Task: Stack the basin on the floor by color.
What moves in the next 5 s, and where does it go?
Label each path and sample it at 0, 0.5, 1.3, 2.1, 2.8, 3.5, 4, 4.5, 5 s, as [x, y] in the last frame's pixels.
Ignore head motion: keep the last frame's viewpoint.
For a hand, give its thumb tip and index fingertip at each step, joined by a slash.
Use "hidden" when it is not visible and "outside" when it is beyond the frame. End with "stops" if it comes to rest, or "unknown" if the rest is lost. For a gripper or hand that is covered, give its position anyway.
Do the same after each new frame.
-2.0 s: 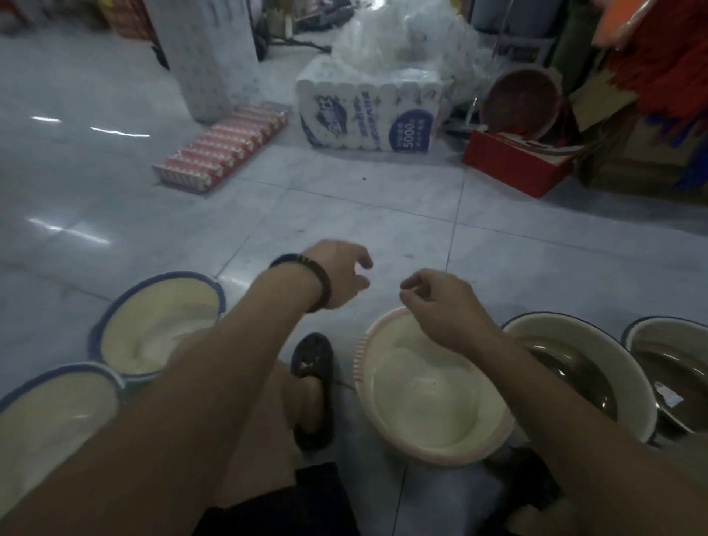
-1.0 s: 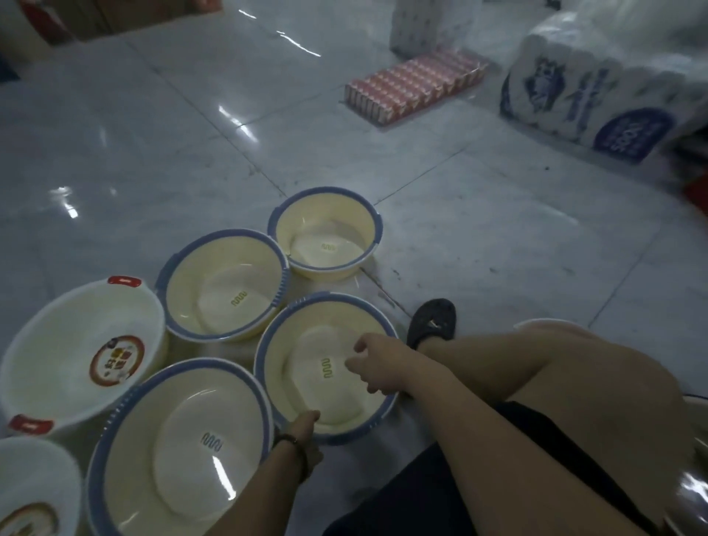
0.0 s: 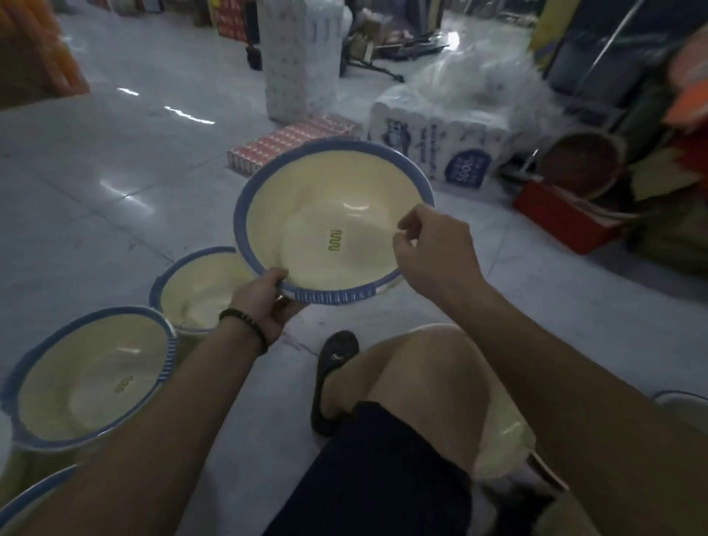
cream basin with blue rim: [333, 221] [539, 255] [488, 389] [472, 396] [444, 327] stops
cream basin with blue rim: [199, 290] [199, 290] [199, 290] [199, 290] [199, 290] [199, 290] [230, 283] [270, 265] [420, 187]
left hand: [291, 271]/[292, 273] [454, 221]/[444, 227] [422, 364]/[414, 342] [403, 363]/[408, 340] [431, 291]/[423, 296] [236, 317]/[233, 322] [242, 310]/[250, 312] [268, 293]/[271, 297] [394, 244]/[393, 244]
right hand: [402, 231]/[402, 226] [622, 287]/[661, 281] [564, 425]/[564, 433] [548, 439]/[550, 441] [490, 305]/[489, 303] [276, 309]/[279, 313] [264, 326]/[277, 327] [300, 308]/[313, 305] [452, 225]/[466, 228]

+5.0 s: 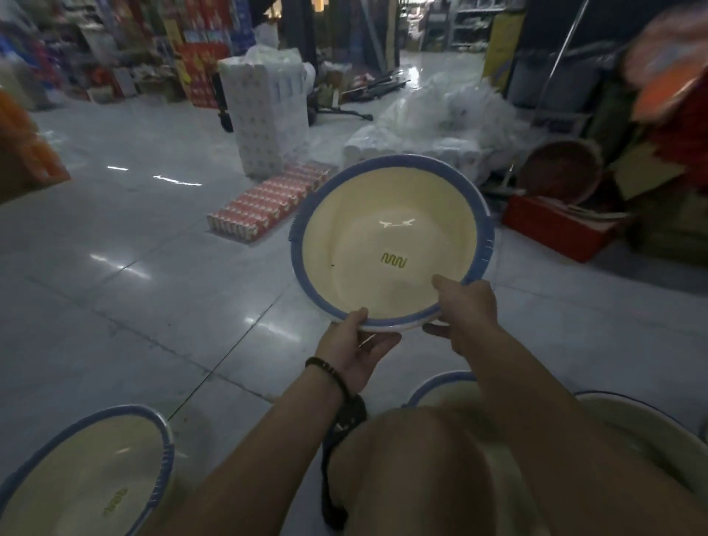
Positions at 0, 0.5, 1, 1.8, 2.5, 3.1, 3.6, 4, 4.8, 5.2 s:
cream basin with blue rim: [392, 242] [517, 313] [501, 412] [508, 457] [521, 487] stops
cream basin with blue rim and dark logo: outside outside outside outside outside outside outside outside [179, 394] [417, 255]
left hand: [372, 313]/[373, 310] [429, 301]/[419, 282] [415, 382]/[398, 364] [424, 430]/[417, 410] [458, 387]/[449, 372] outside outside outside [244, 442]/[256, 428] [328, 247]/[300, 221]
right hand: [433, 281]/[450, 280] [616, 370]/[628, 351] [606, 441]/[606, 437] [599, 499]/[599, 507] [550, 411]/[550, 402] outside outside outside [223, 398]/[249, 394] [529, 245]/[533, 250]

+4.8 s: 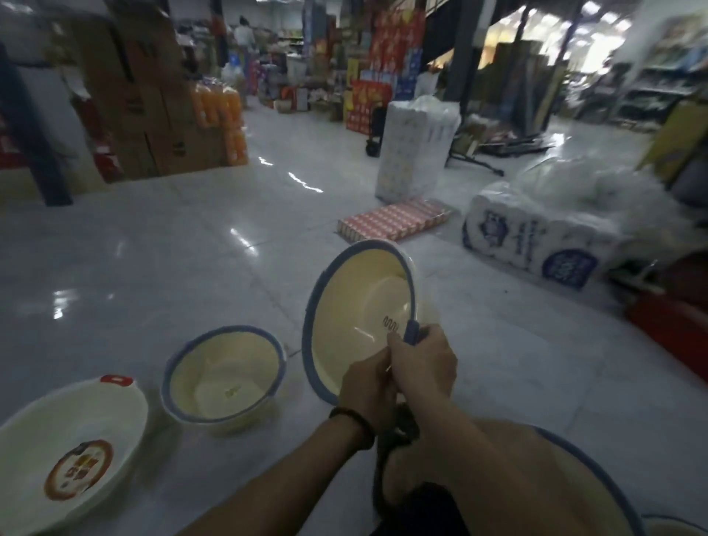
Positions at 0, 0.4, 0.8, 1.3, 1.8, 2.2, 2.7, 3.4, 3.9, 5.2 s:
cream basin with blue rim and dark logo: [363, 318] [605, 287] [658, 427] [604, 510] [589, 513] [597, 512] [612, 533] stops
cream basin with blue rim: [223, 376] [223, 376] [223, 376] [223, 376] [223, 376] [223, 376] [223, 376] [246, 352] [255, 390] [615, 385]
left hand: [400, 365]/[407, 361] [501, 260]/[483, 235] [536, 347]/[530, 336] [502, 433]/[506, 430] [506, 437]/[507, 427] [525, 457]/[518, 434] [431, 302]/[430, 297] [269, 389]/[267, 377] [276, 428]/[278, 427] [558, 325]/[532, 290]
right hand: [395, 332]/[411, 337] [688, 312]/[692, 317] outside outside outside [643, 535]/outside [476, 304]/[473, 306] [318, 376]/[325, 378] [324, 398]/[328, 399] outside

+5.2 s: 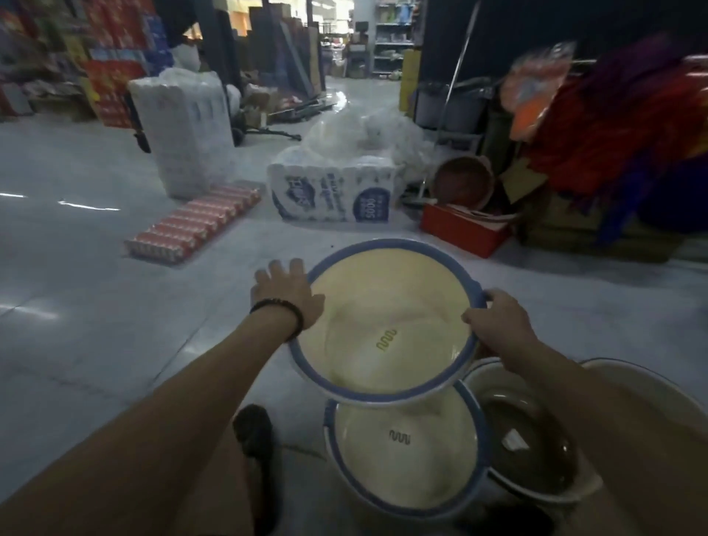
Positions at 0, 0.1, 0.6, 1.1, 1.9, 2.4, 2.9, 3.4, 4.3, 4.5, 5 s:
cream basin with blue rim: [387, 320] [405, 350] [420, 425] [413, 439] [379, 430] [379, 430] hidden hidden hidden hidden hidden
left hand: [324, 293]/[296, 269] [334, 328]/[309, 313] [346, 395]/[342, 388] [343, 408]/[342, 403] [330, 374]/[321, 364] [41, 419]/[46, 420] unknown
right hand: [466, 315]/[471, 299] [485, 344]/[493, 326] [499, 419]/[497, 420] [495, 438]/[493, 439] [418, 364]/[422, 358] [96, 391]/[132, 386] outside outside outside outside outside

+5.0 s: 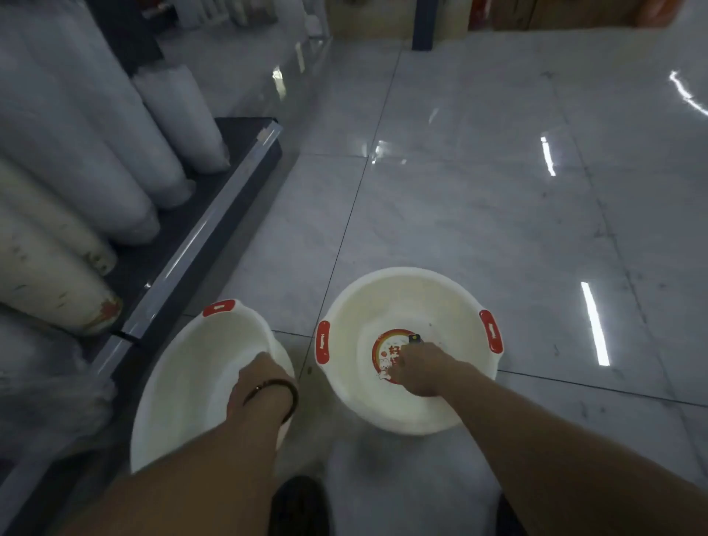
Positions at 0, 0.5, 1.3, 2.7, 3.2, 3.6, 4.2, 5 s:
white basin with red handles: [208, 387] [360, 261] [418, 332] [394, 399] stops
left hand: [276, 371]/[265, 366] [380, 359]/[404, 340] [335, 332]/[318, 333] [212, 146]/[257, 154] outside outside outside outside/[53, 467]
right hand: [390, 366]/[405, 364] [485, 215]/[472, 244] [506, 307]/[512, 314] [255, 223]/[255, 234] outside outside outside [386, 474]/[413, 425]

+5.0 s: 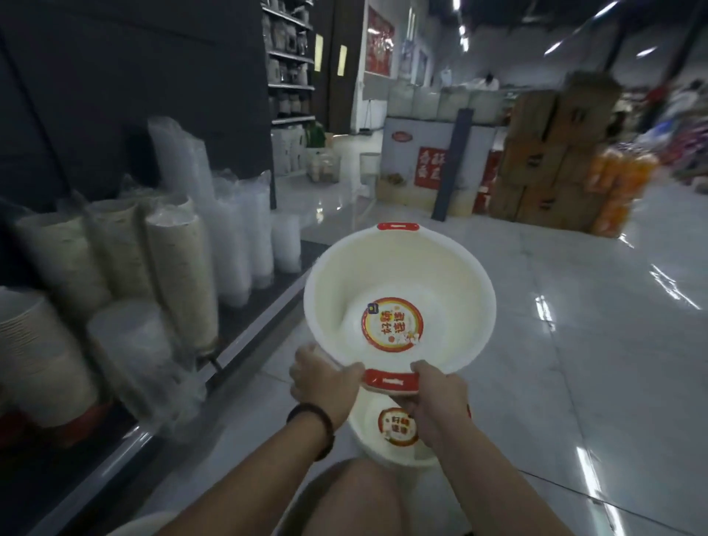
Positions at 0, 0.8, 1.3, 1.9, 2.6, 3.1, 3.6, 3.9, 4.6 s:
white basin with red handles: [399, 306] [438, 324] [424, 368] [410, 400] [406, 410] stops
white basin with red handles: [142, 525] [142, 525] [142, 525] [142, 525] [142, 525] [142, 525] outside outside [398, 330]
left hand: [362, 370]/[320, 344] [373, 294]/[355, 283] [375, 359]/[361, 348] [356, 391]/[350, 385] [388, 315]/[379, 295] outside outside outside [338, 341]/[333, 347]
right hand: [408, 367]/[416, 364] [498, 352]/[519, 344] [480, 386]/[485, 391] [457, 412]/[463, 413] [387, 332]/[391, 332] [155, 499]/[181, 508] outside outside [466, 365]/[480, 348]

